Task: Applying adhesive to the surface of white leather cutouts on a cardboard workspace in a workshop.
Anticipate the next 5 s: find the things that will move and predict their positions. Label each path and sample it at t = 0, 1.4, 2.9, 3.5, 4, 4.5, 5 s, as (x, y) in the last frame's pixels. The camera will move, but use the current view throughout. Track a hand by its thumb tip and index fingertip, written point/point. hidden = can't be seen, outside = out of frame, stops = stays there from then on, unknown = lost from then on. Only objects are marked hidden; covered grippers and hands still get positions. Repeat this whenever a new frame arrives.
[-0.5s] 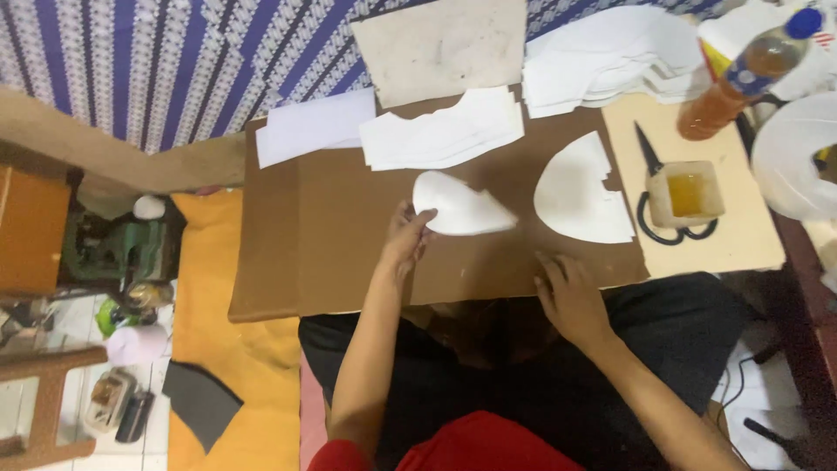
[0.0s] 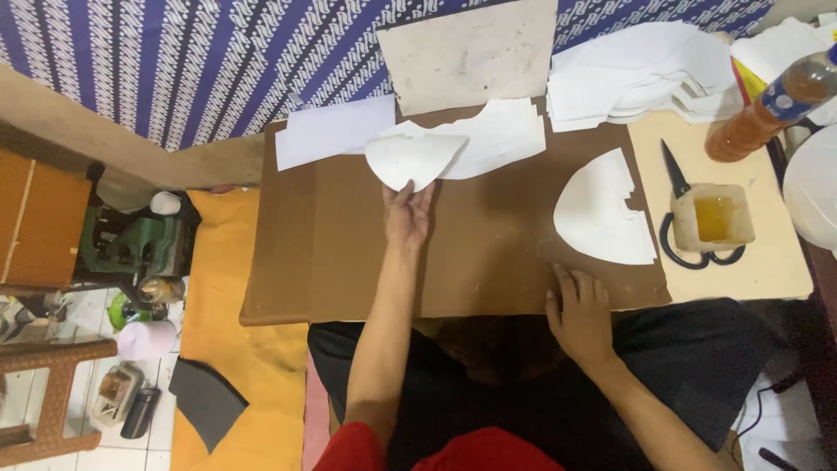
white notched half-oval leather cutout: (412, 158) (441, 175) (399, 226) (406, 222) stops
white notched half-oval leather cutout: (600, 212) (600, 212) (600, 212) (600, 212) (600, 212) (605, 208) (526, 251)
left hand: (411, 178)/(392, 165) (441, 195)/(420, 181) (399, 247)/(381, 241) (402, 239)/(396, 246) (533, 232)/(510, 230) (584, 216)/(555, 195) (506, 245)/(510, 227)
right hand: (550, 292)/(556, 267) (546, 289)/(560, 270) (547, 288)/(560, 264) (545, 290)/(560, 262) (646, 250)/(680, 230) (684, 218)/(698, 217) (717, 239)/(725, 234)

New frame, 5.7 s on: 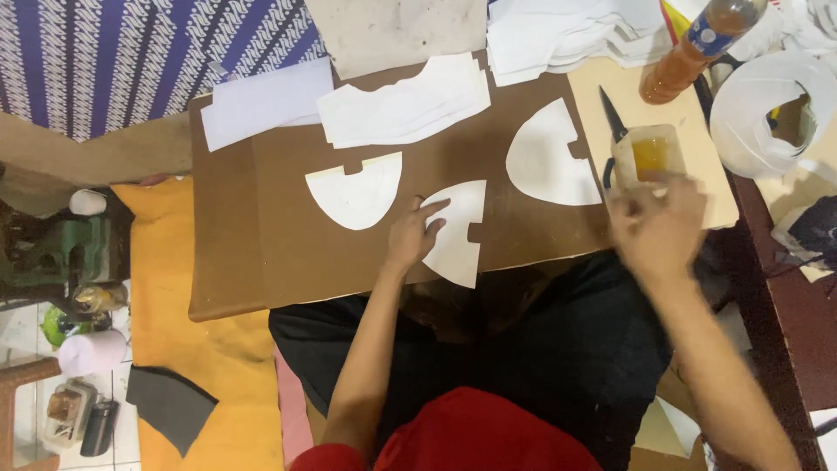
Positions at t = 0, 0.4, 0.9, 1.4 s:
right hand: (620, 194)/(627, 190) (497, 209)/(485, 192) (494, 210)/(483, 194) (493, 244)/(477, 221)

